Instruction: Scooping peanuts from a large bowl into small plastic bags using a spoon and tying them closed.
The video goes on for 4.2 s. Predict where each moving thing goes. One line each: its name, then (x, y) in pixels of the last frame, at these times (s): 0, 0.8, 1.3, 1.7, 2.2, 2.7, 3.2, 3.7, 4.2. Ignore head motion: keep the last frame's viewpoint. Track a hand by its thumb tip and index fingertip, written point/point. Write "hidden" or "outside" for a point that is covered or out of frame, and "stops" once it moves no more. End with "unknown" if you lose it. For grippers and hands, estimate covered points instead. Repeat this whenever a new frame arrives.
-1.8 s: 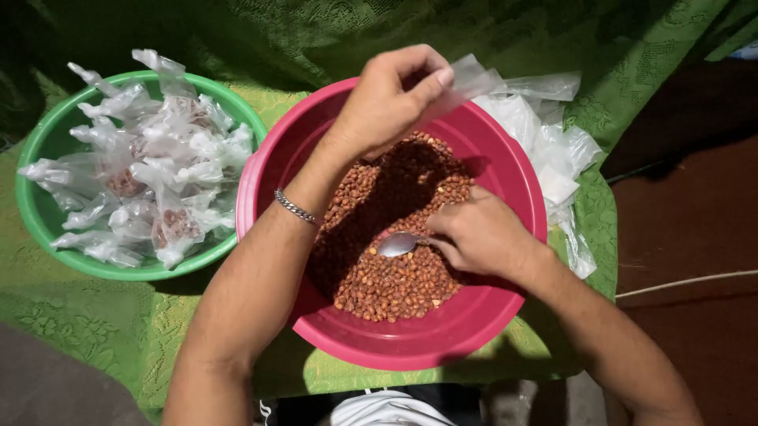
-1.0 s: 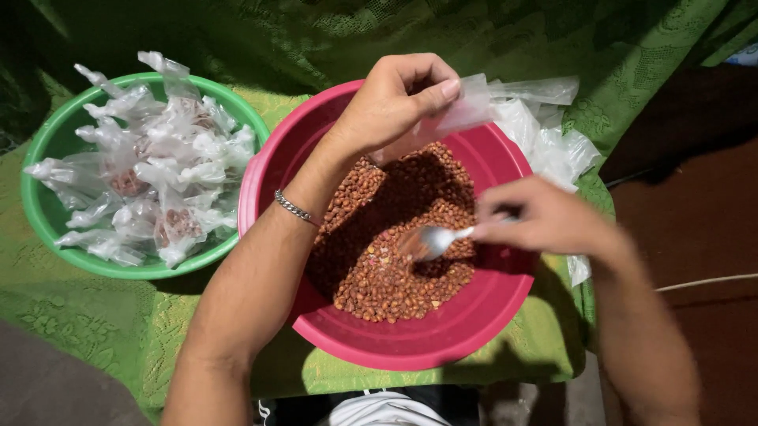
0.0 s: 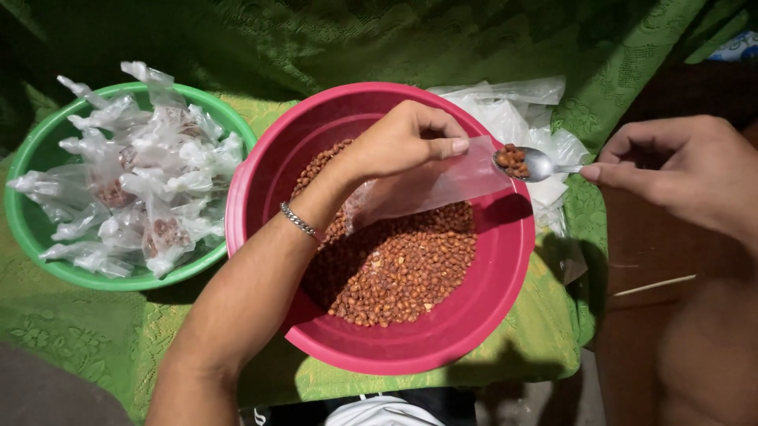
metal spoon: (540, 166) (544, 145) (537, 152) (514, 129) (403, 214) (379, 228) stops
small clear plastic bag: (424, 187) (430, 185) (425, 181) (424, 172) (418, 99) (412, 54) (419, 134) (436, 115) (431, 92)
left hand: (467, 148)/(467, 151) (468, 150)/(466, 154) (469, 143)/(464, 153) (469, 124)/(461, 135) (413, 54)/(414, 58) (412, 32)/(414, 33) (451, 94)/(457, 86) (447, 102)/(430, 131) (413, 105)/(398, 125)
right hand: (582, 172)/(606, 185) (584, 152)/(607, 167) (577, 158)/(602, 167) (552, 147)/(583, 149) (431, 209)/(435, 210) (404, 196)/(415, 191) (418, 125)/(416, 113) (470, 78)/(456, 81) (479, 74)/(554, 23)

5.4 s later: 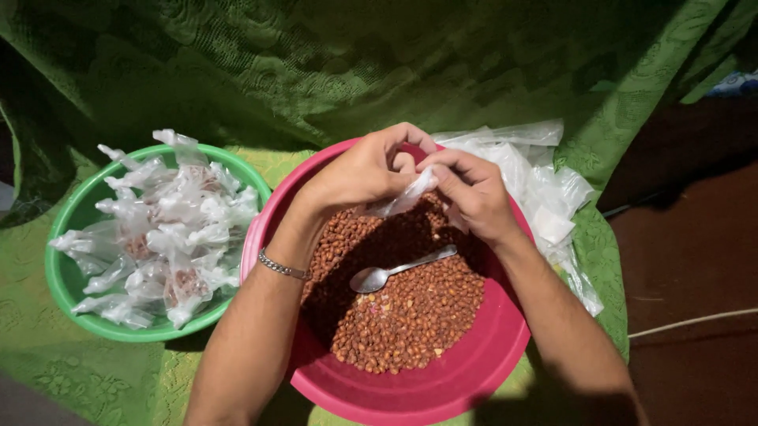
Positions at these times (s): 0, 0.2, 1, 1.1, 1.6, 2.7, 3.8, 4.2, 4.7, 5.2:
small clear plastic bag: (405, 194) (416, 180) (426, 211) (422, 210) (415, 160) (412, 176) (438, 199) (435, 190) (339, 130) (100, 244)
left hand: (418, 182)/(431, 155) (436, 166)/(446, 149) (410, 198)/(400, 193) (418, 195)/(400, 192) (418, 166)/(415, 166) (420, 179)/(419, 182) (434, 173)/(436, 164) (417, 154)/(417, 138) (323, 117)/(321, 105) (56, 235)/(37, 232)
right hand: (434, 162)/(421, 165) (438, 159)/(430, 172) (416, 176)/(417, 195) (413, 178)/(411, 187) (418, 166)/(415, 184) (416, 180)/(420, 171) (444, 172)/(437, 170) (434, 185)/(440, 189) (415, 178)/(416, 176) (408, 183)/(410, 186)

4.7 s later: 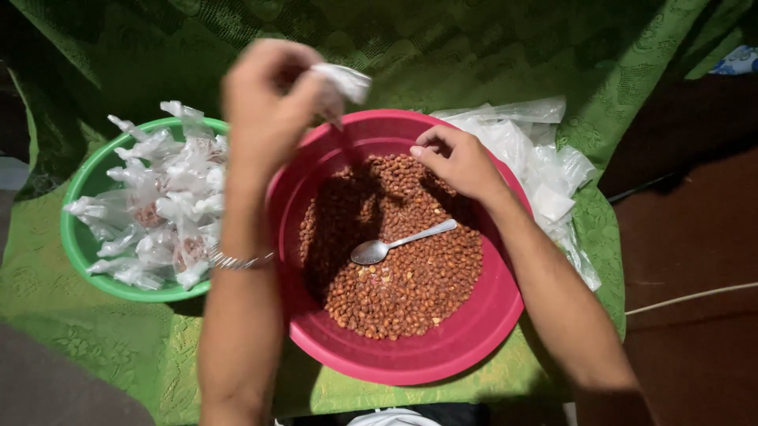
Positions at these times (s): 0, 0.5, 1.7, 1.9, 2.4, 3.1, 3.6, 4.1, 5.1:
small clear plastic bag: (336, 91) (110, 203) (91, 224) stops
small clear plastic bag: hidden hidden hidden hidden (570, 173) (546, 114) (404, 120) (412, 123) (365, 113)
left hand: (322, 83)/(320, 70) (68, 196)/(51, 192) (396, 115)/(401, 87) (400, 114)/(405, 86) (432, 145)/(442, 115) (441, 142)/(447, 115) (414, 82)/(411, 84) (404, 79)/(410, 76) (385, 75)/(371, 76)
right hand: (414, 151)/(416, 150) (407, 157)/(409, 159) (505, 103)/(504, 106) (558, 99)/(557, 101) (575, 184)/(579, 190) (575, 109)/(572, 105) (410, 148)/(418, 150) (418, 148)/(421, 154) (406, 242)/(413, 246)

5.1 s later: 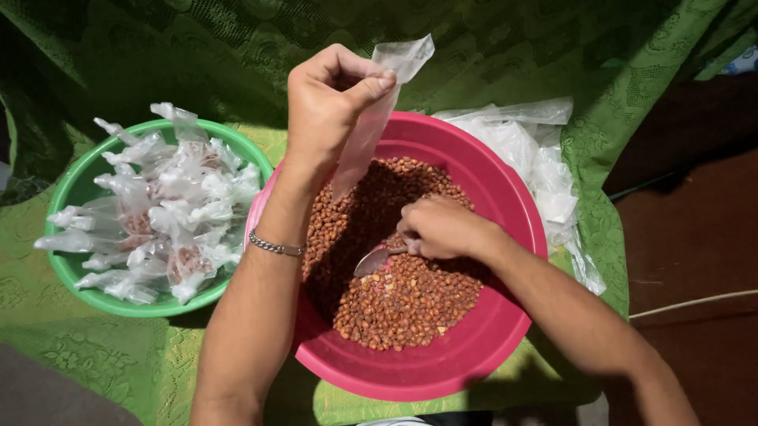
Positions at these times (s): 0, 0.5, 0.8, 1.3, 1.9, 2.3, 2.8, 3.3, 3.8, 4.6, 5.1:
metal spoon: (384, 254) (373, 209) (369, 238) (372, 243) (466, 212) (515, 197) (496, 194) (494, 168) (481, 126) (420, 204) (364, 252)
small clear plastic bag: (374, 116) (402, 74) (409, 81) (411, 91) (437, 149) (446, 172) (442, 183) (444, 168) (417, 150) (407, 137) (415, 150)
left hand: (395, 76)/(381, 77) (401, 82)/(384, 90) (406, 87)/(387, 97) (407, 101)/(392, 105) (436, 153)/(418, 151) (445, 178)/(430, 168) (449, 191)/(431, 179) (450, 161)/(443, 160) (438, 116)/(444, 118) (422, 98)/(423, 93) (436, 119)/(430, 113)
right hand: (412, 246)/(419, 250) (411, 210)/(405, 220) (377, 239)/(388, 241) (392, 236)/(399, 238) (503, 214)/(505, 226) (555, 200)/(564, 211) (531, 195)/(540, 201) (525, 167)/(538, 155) (528, 133)/(535, 131) (450, 205)/(454, 208) (380, 253)/(388, 248)

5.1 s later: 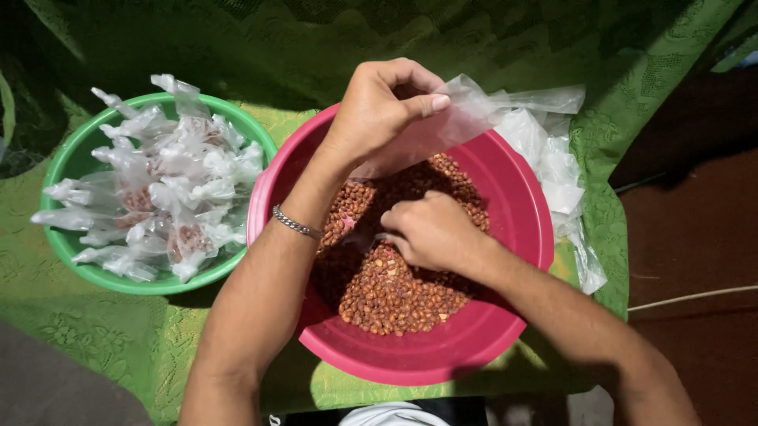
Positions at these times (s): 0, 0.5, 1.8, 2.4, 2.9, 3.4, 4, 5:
metal spoon: (368, 238) (378, 236) (549, 138) (516, 101) (479, 141) (389, 227) (399, 229) (399, 229)
small clear plastic bag: (426, 134) (423, 133) (440, 153) (428, 141) (422, 112) (415, 99) (425, 108) (457, 109)
left hand: (451, 101)/(444, 95) (445, 96)/(443, 95) (465, 128)/(464, 124) (459, 102)/(455, 98) (429, 65)/(427, 63) (413, 51)/(413, 50) (429, 69)/(427, 64) (450, 105)/(445, 135)
right hand: (385, 240)/(393, 235) (403, 228)/(407, 235) (592, 145)/(604, 152) (567, 112)/(583, 100) (544, 147)/(539, 139) (418, 212)/(416, 216) (410, 145)/(415, 137) (477, 84)/(461, 91)

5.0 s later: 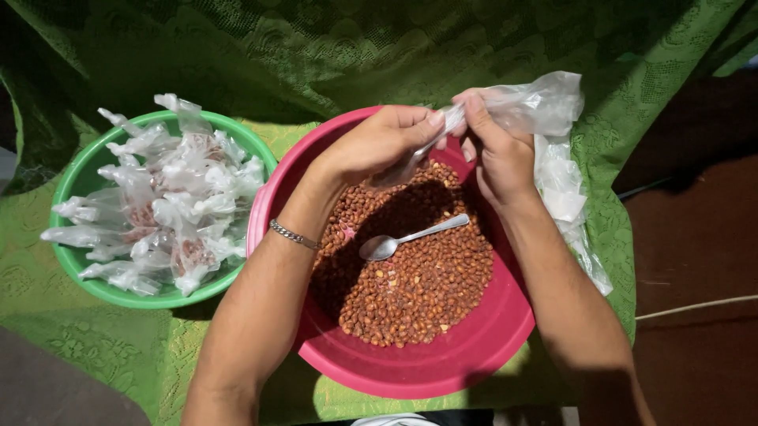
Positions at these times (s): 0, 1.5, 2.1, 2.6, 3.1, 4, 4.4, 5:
small clear plastic bag: (452, 122) (426, 133) (417, 145) (407, 177) (422, 168) (429, 116) (436, 109) (414, 107)
left hand: (444, 119)/(441, 148) (430, 113)/(428, 148) (442, 127)/(447, 116) (442, 156)/(447, 139) (416, 170)/(411, 171) (418, 103)/(412, 124) (449, 119)/(437, 112) (423, 106)/(424, 107)
right hand: (471, 98)/(457, 104) (449, 119)/(442, 140) (436, 136)/(422, 124) (452, 135)/(449, 152) (418, 146)/(418, 159) (439, 123)/(435, 139) (421, 134)/(418, 141) (438, 129)/(439, 120)

